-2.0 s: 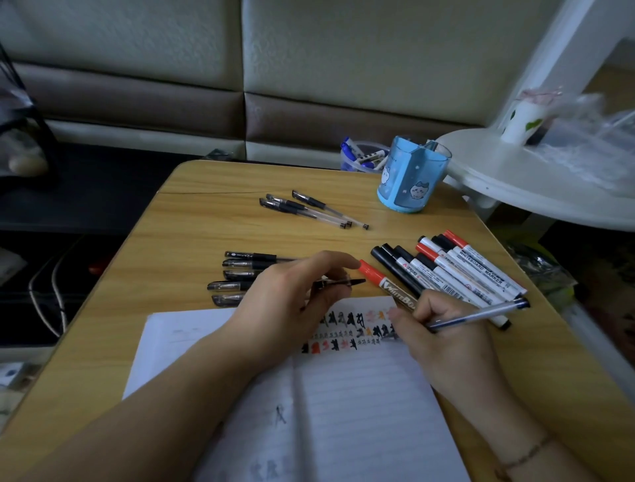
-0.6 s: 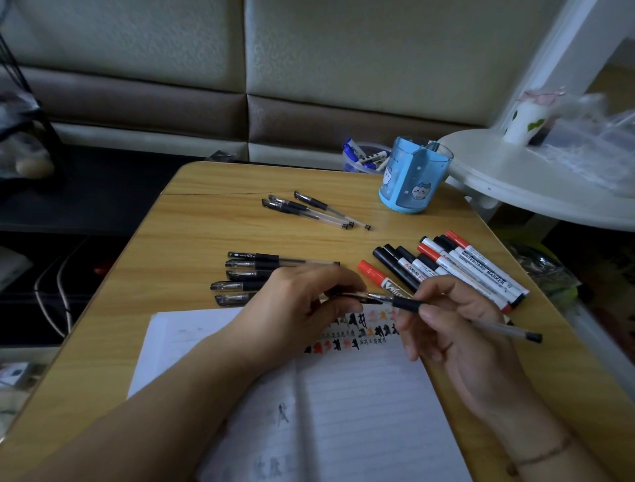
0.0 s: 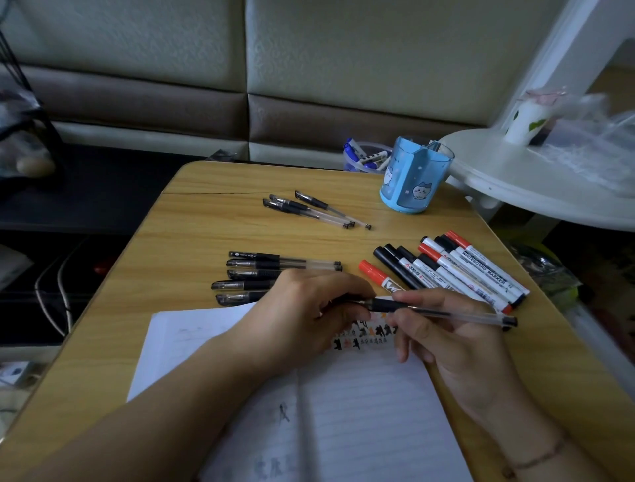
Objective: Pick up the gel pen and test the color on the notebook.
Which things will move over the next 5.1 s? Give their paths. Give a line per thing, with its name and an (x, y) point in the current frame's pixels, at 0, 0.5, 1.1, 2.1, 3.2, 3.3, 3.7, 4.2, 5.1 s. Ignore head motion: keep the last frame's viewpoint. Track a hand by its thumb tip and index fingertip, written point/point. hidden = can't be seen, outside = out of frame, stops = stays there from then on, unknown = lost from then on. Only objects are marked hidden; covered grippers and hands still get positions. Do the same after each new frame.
black gel pen: (432, 313) (422, 228) (283, 179) (281, 251) stops
black gel pen: (333, 210) (333, 210) hidden (335, 203) (429, 308) (449, 298) (466, 311) (460, 310) (477, 316)
left hand: (367, 304)/(370, 289) (326, 242)/(317, 205) (258, 223)/(227, 185) (285, 232)/(269, 198) (367, 302)/(380, 283) (334, 279)/(360, 257) (345, 285)/(357, 248) (347, 294)/(358, 262) (350, 302)/(349, 272)
right hand: (404, 318)/(388, 296) (396, 242)/(381, 249) (287, 144)/(268, 166) (361, 209)/(365, 210) (398, 298)/(377, 287) (403, 290)/(382, 284) (386, 302)/(418, 330) (388, 311)/(417, 334) (387, 301)/(408, 311)

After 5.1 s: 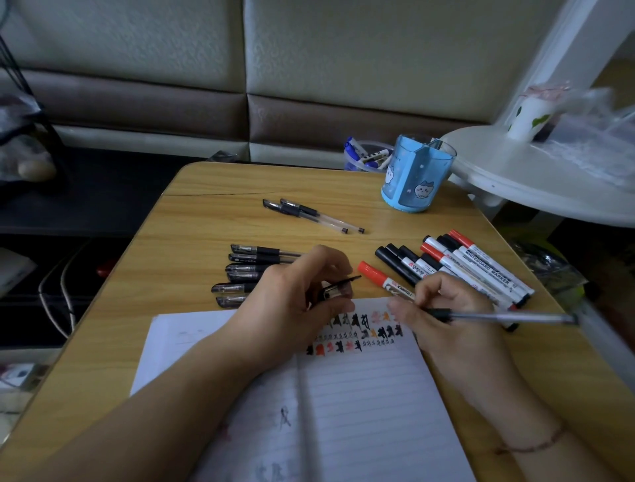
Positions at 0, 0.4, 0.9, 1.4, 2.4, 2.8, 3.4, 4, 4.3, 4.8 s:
black gel pen: (481, 317) (458, 315) (428, 314) (389, 276) (283, 242) stops
black gel pen: (321, 216) (321, 216) (321, 216) (321, 216) (320, 216) (330, 227) (415, 299) (467, 305) (477, 328) (474, 323)
left hand: (352, 304)/(350, 273) (353, 295)/(348, 281) (352, 298)/(357, 289) (340, 275)/(340, 265) (278, 230)/(274, 204) (309, 237)/(301, 209) (375, 299)/(381, 312) (364, 302)/(365, 300) (346, 285)/(349, 263) (353, 295)/(348, 281)
right hand: (389, 302)/(411, 312) (420, 305)/(411, 297) (398, 313)/(379, 304) (426, 275)/(417, 278) (351, 225)/(357, 225) (387, 227)/(384, 225) (383, 288)/(378, 301) (436, 285)/(402, 281) (400, 317)/(421, 331) (407, 313)/(436, 340)

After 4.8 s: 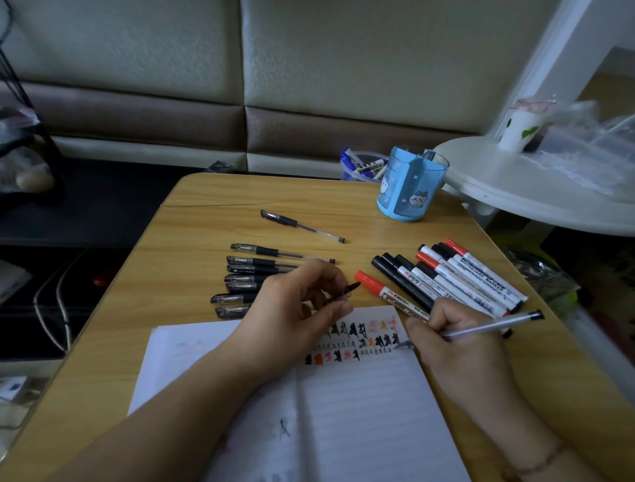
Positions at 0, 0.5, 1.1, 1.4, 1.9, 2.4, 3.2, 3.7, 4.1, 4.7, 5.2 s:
black gel pen: (468, 331) (468, 329) (444, 332) (421, 327) (411, 308) (315, 225) (295, 240) (283, 249) stops
black gel pen: (303, 227) (303, 227) (303, 227) (303, 227) (303, 227) (303, 227) (334, 237) (419, 330) (481, 337) (477, 338) (477, 333)
left hand: (350, 305)/(345, 292) (349, 303)/(350, 290) (350, 311)/(351, 299) (357, 323)/(360, 308) (353, 305)/(357, 292) (288, 251)/(244, 198) (309, 249)/(276, 207) (372, 326)/(374, 334) (329, 282)/(342, 264) (331, 289)/(341, 282) (338, 294)/(352, 283)
right hand: (403, 321)/(432, 349) (404, 322)/(432, 346) (416, 333)/(406, 323) (407, 336)/(390, 317) (421, 333)/(408, 315) (334, 228)/(337, 226) (373, 247)/(370, 247) (372, 322)/(381, 328) (406, 335)/(416, 344) (411, 323)/(434, 353) (415, 319)/(440, 348)

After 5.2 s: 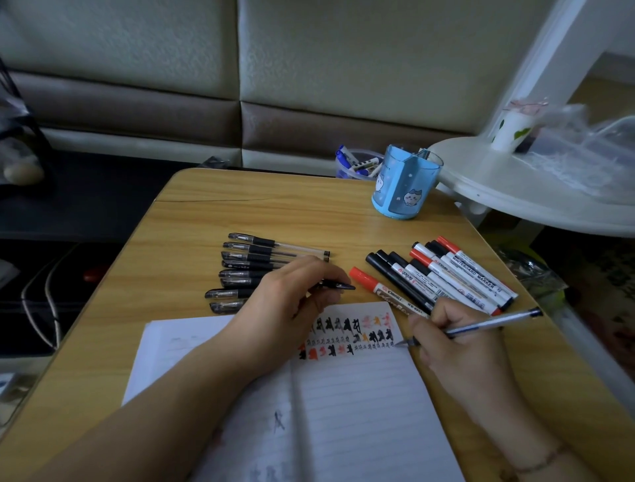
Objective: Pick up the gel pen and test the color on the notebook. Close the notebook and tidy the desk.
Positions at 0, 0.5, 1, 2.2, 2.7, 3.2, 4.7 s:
black gel pen: (468, 328) (439, 332) (426, 321) (286, 240) stops
blue and white notebook: (293, 398) (293, 398) (293, 398) (293, 398) (293, 398) (224, 437) (211, 166)
blue pen holder: (406, 183) (406, 183) (406, 183) (390, 180) (406, 183) stops
left hand: (333, 289)/(347, 279) (348, 300)/(363, 269) (347, 312)/(383, 293) (293, 252)/(299, 237) (317, 268)/(321, 264) (177, 311)/(139, 325) (169, 156)/(183, 144)
right hand: (409, 314)/(433, 342) (411, 326)/(403, 317) (419, 327)/(398, 314) (375, 190)/(384, 168) (365, 278)/(368, 261) (377, 457)/(352, 415) (352, 283)/(352, 232)

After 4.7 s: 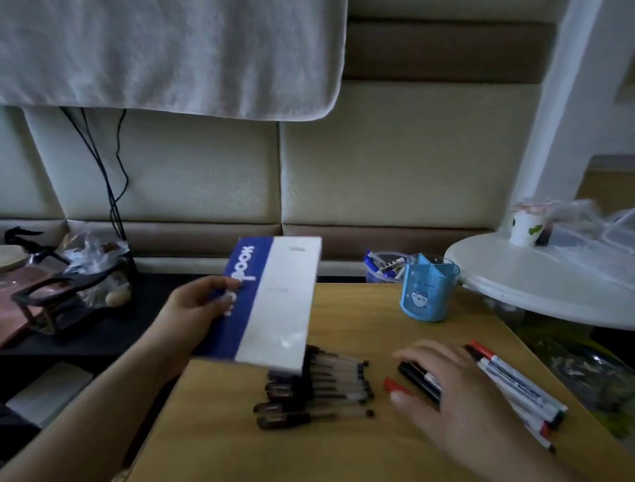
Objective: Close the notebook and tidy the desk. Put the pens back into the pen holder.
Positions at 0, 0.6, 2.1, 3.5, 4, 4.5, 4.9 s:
blue pen holder: (429, 288) (421, 288) outside outside outside outside outside
bunch of black gel pens: (313, 390) (313, 390) (302, 414) (230, 441) (225, 469) (346, 392) (502, 372)
left hand: (232, 294)/(243, 285) (272, 303)/(280, 293) (290, 424)/(294, 393) (271, 385)/(259, 346) unknown
right hand: (381, 403)/(377, 351) (422, 288)/(424, 271) outside outside/(277, 397) (192, 426)/(226, 414) (341, 290)/(359, 314) (509, 279)/(512, 303)

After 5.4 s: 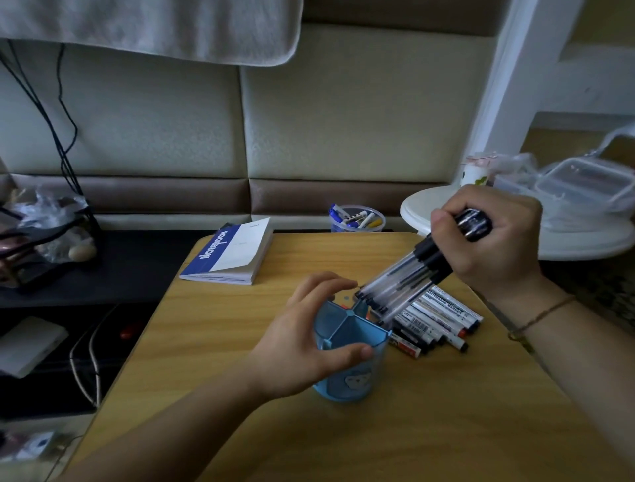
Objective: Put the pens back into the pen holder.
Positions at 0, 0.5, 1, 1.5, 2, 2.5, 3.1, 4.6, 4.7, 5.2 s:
blue pen holder: (348, 350) (346, 353) (343, 344) (339, 338) (346, 339) (343, 339) (340, 340) (346, 344) (349, 345) (369, 353)
bunch of black gel pens: (419, 266) (412, 273) (372, 293) (336, 279) stops
bunch of black whiteboard markers: (417, 329) (417, 329) (417, 329) (417, 329) (390, 311) (402, 331) (421, 308) (355, 331) stops
left hand: (372, 355)/(359, 282) (369, 350)/(368, 291) (367, 359)/(345, 265) (320, 317)/(298, 254) (327, 332)/(303, 268) (328, 344)/(302, 270) (332, 354)/(296, 269) (326, 342)/(300, 271) (324, 339)/(301, 272) (360, 371)/(309, 262)
right hand: (437, 203)/(440, 226) (419, 217)/(427, 235) (348, 271)/(349, 273) (400, 311)/(402, 311) (369, 323)/(392, 315) (366, 326)/(385, 328) (415, 314)/(420, 305) (371, 343)/(370, 275) (355, 362)/(369, 262) (396, 323)/(393, 303)

